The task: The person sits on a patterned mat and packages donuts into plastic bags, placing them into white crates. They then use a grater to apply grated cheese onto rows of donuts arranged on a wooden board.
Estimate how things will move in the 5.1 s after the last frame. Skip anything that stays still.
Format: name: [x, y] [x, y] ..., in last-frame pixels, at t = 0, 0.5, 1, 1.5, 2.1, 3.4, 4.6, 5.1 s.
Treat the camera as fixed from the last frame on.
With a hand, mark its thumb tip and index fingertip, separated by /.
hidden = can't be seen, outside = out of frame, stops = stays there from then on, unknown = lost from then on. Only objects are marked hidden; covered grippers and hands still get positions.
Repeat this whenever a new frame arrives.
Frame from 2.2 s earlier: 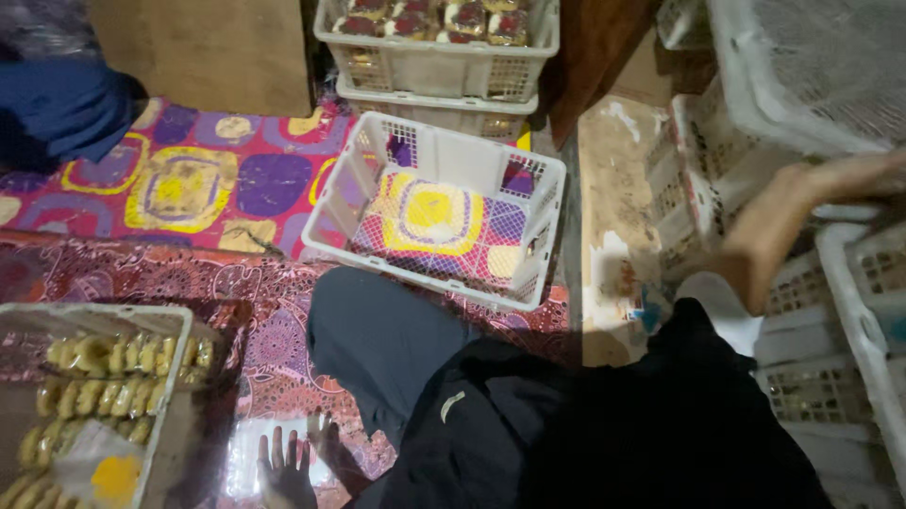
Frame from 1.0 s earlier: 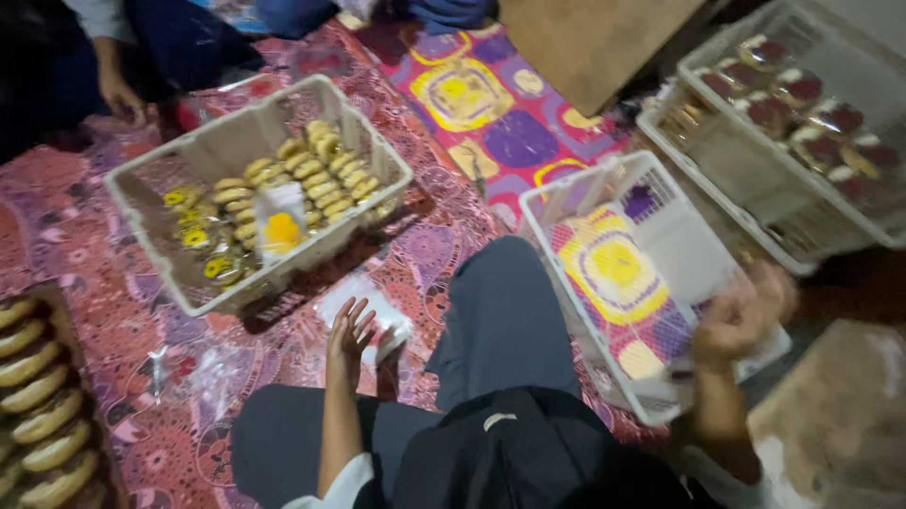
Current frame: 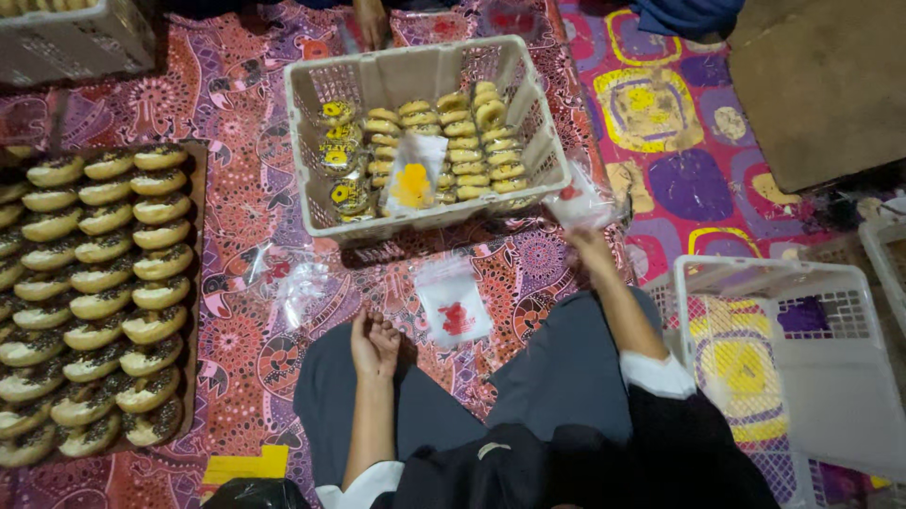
stack of clear plastic bags with red logo: [578, 202] [590, 207] [472, 273] [433, 321] [452, 328] [458, 331] [371, 431] [386, 443]
clear plastic outer wrapper: hidden hidden hidden hidden hidden [432, 333] [248, 498] [248, 498]
left hand: [361, 311]/[369, 318] [372, 314]/[379, 315] [446, 301]/[452, 292] [427, 325]/[437, 325] [451, 333]/[454, 339] [404, 319]/[415, 312] [365, 465]/[361, 456] [378, 464]/[370, 454]
right hand: [568, 233]/[571, 229] [612, 209]/[623, 204] [514, 302]/[527, 277] [473, 293]/[466, 282] [484, 321]/[483, 316] [498, 310]/[483, 307] [389, 425]/[385, 371] [382, 416]/[371, 380]

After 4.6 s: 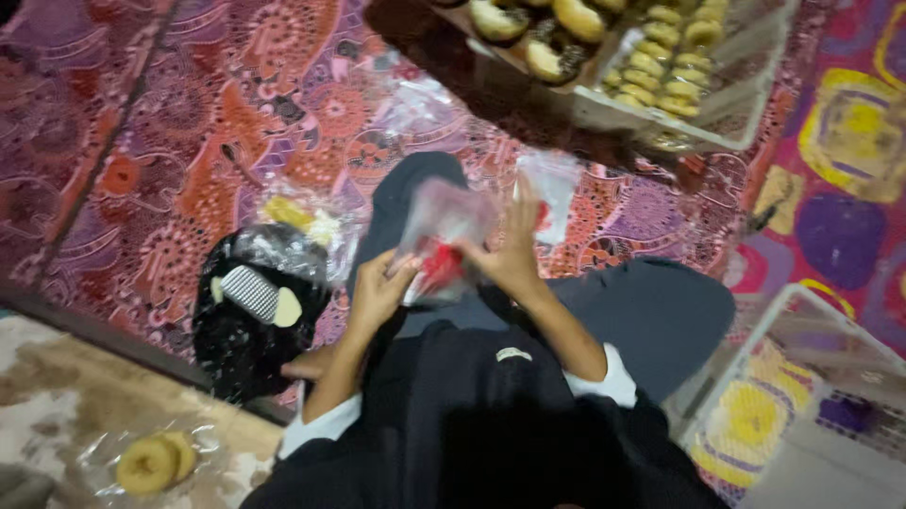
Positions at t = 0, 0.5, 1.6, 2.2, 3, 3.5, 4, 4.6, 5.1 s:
stack of clear plastic bags with red logo: [444, 243] [438, 263] [542, 195] [520, 206] stops
metal hand grater: [251, 293] [251, 293] [251, 293] [251, 293] [251, 293] [223, 278] [169, 317] [634, 203] [611, 229]
small block of cheese: [287, 307] [287, 307] [287, 307] [287, 307] [287, 307] [255, 293] [225, 328] [624, 234] [613, 255]
wooden board with rows of sprinkled donuts: [531, 28] [531, 28] [531, 28] outside [605, 34] [645, 26] stops
left hand: [420, 267]/[416, 259] [419, 275]/[415, 264] [542, 190]/[512, 152] [479, 106]/[482, 109] [405, 252]/[390, 225] [268, 299]/[221, 307] [249, 324]/[217, 340] [608, 246]/[603, 241] [408, 228]/[356, 214]
right hand: [464, 248]/[491, 200] [447, 240]/[457, 204] [550, 201]/[561, 191] [791, 153]/[775, 161] [706, 202]/[683, 214] [665, 198]/[646, 209] [490, 262]/[480, 257] [655, 232]/[639, 221] [631, 244]/[621, 233]

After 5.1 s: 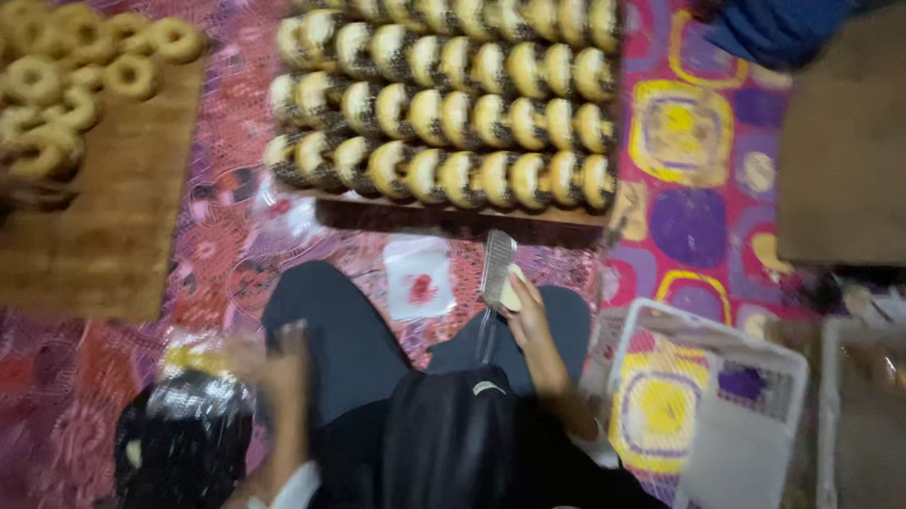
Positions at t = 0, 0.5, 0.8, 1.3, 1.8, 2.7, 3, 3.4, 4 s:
metal hand grater: [497, 269] [468, 290] [451, 291] [435, 286] [326, 302] [271, 344] [285, 239] [283, 235] [281, 217]
small block of cheese: [511, 290] [487, 313] [471, 310] [458, 303] [312, 289] [273, 314] [300, 222] [293, 219] [290, 205]
black plastic bag of cheese: [181, 445] [191, 457] [206, 370] [250, 261] [235, 259] [233, 253] [228, 251] [240, 251] [230, 249]
left hand: [300, 338]/[246, 342] [210, 423]/[137, 473] [227, 348]/[161, 373] [271, 265]/[244, 264] [291, 309]/[303, 304] [261, 277]/[262, 266] [218, 257]/[204, 248] [185, 258]/[185, 260] [211, 267]/[164, 250]
right hand: [514, 278]/[505, 269] [485, 296]/[475, 295] [467, 295]/[458, 291] [446, 287]/[439, 280] [325, 300]/[283, 280] [271, 322]/[247, 320] [285, 242]/[271, 204] [289, 231]/[287, 174] [284, 213]/[284, 178]

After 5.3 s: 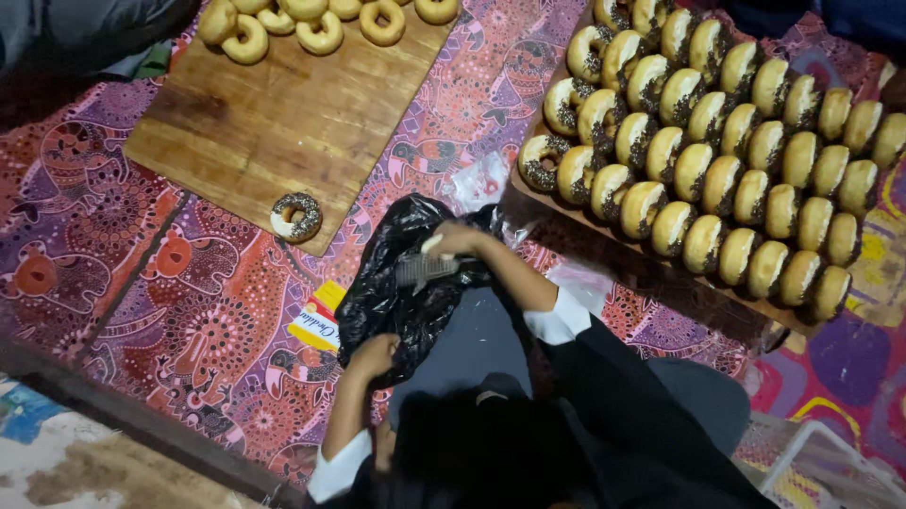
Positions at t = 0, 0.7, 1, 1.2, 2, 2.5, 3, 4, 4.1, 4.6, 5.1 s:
metal hand grater: [425, 266] [428, 233] [414, 252] [430, 299] [553, 339] [624, 352] [639, 313] [835, 308] [824, 322] [830, 290] [774, 355]
small block of cheese: [432, 243] [451, 218] [435, 244] [458, 296] [580, 361] [659, 398] [745, 399] [892, 304] [886, 301] [884, 310] [879, 299]
black plastic bag of cheese: [408, 287] [403, 268] [407, 264] [379, 280] [336, 324] stops
left hand: [398, 340]/[399, 339] [362, 295]/[329, 284] [342, 311]/[330, 308] [312, 341]/[299, 334] [507, 364]/[507, 336] [614, 393]/[617, 386] [635, 353]/[636, 350] [820, 347]/[818, 340] [809, 365]/[798, 363] [811, 333]/[809, 329] [759, 384]/[753, 376]
right hand: [432, 264]/[431, 259] [436, 234]/[431, 211] [423, 258]/[419, 234] [447, 306]/[436, 281] [578, 362]/[580, 328] [651, 394]/[663, 373] [759, 400]/[747, 401] [899, 301]/[901, 297] [899, 296]/[900, 293] [898, 315]/[903, 314] [900, 298]/[905, 298]

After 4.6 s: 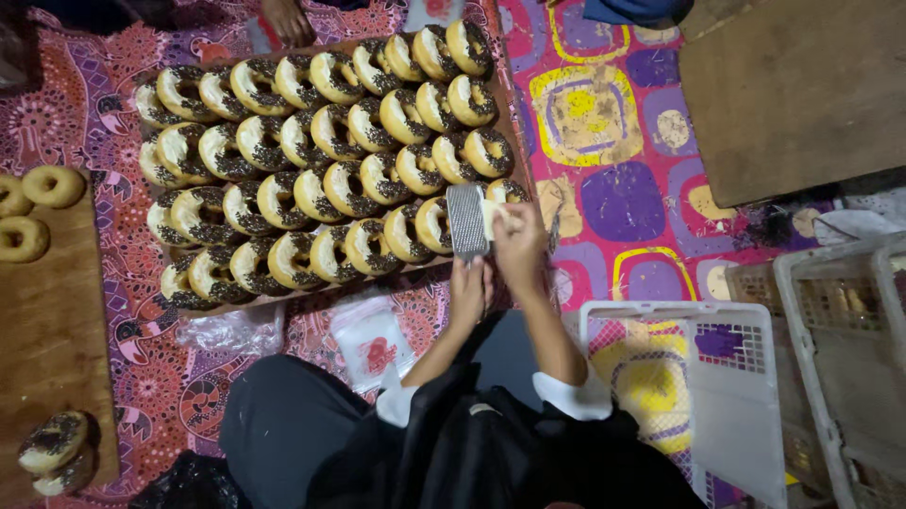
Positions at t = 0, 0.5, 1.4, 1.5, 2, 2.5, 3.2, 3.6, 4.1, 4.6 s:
metal hand grater: [467, 221] [472, 294] [400, 244] [398, 244] [359, 250] [330, 259] [279, 308] [306, 281] [275, 286] [238, 297]
small block of cheese: [493, 216] [482, 212] [409, 245] [404, 241] [369, 255] [335, 265] [353, 245] [287, 248] [252, 253] [217, 262]
left hand: [478, 261]/[481, 256] [473, 326]/[473, 320] [420, 286]/[422, 289] [415, 278]/[417, 278] [380, 288]/[382, 283] [352, 300]/[355, 300] [307, 343]/[309, 348] [325, 320]/[328, 321] [297, 321]/[298, 321] [263, 332]/[264, 338]
right hand: [500, 214]/[506, 209] [490, 203]/[496, 199] [414, 238]/[419, 234] [401, 232]/[408, 227] [367, 242]/[374, 238] [329, 255]/[338, 251] [354, 232]/[356, 231] [281, 236]/[293, 237] [239, 245]/[254, 243] [206, 257]/[217, 251]

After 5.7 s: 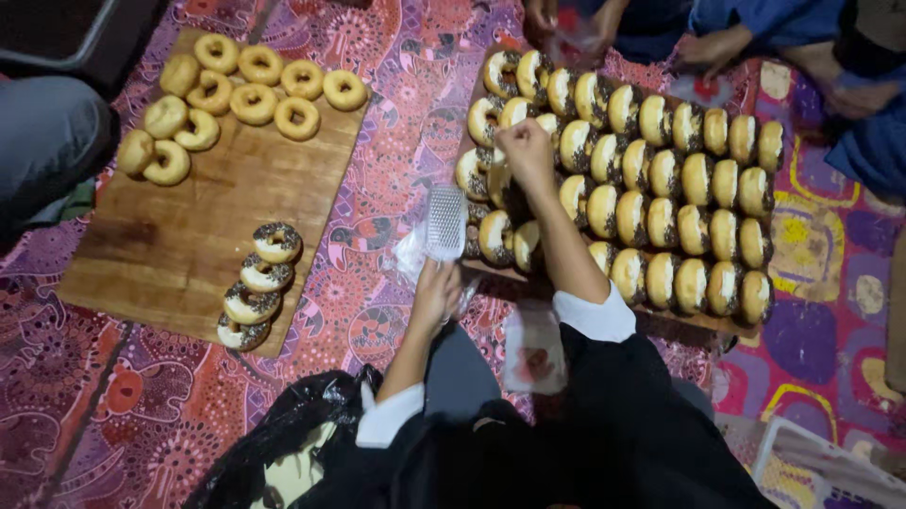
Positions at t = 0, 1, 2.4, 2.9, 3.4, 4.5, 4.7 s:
metal hand grater: [444, 223] [498, 181] [550, 205] [467, 288] [514, 202] [641, 235] [571, 327]
small block of cheese: [501, 147] hidden hidden [712, 195] [669, 188] [720, 195] [714, 269]
left hand: [449, 264]/[452, 256] [502, 223]/[501, 228] [552, 240]/[551, 243] [470, 336]/[467, 345] [503, 262]/[505, 253] [624, 305]/[628, 282] [562, 387]/[569, 373]
right hand: [497, 132]/[502, 143] [500, 151]/[508, 153] [549, 166]/[557, 166] [728, 165]/[697, 177] [674, 195]/[659, 189] [714, 196]/[702, 185] [722, 269]/[702, 250]

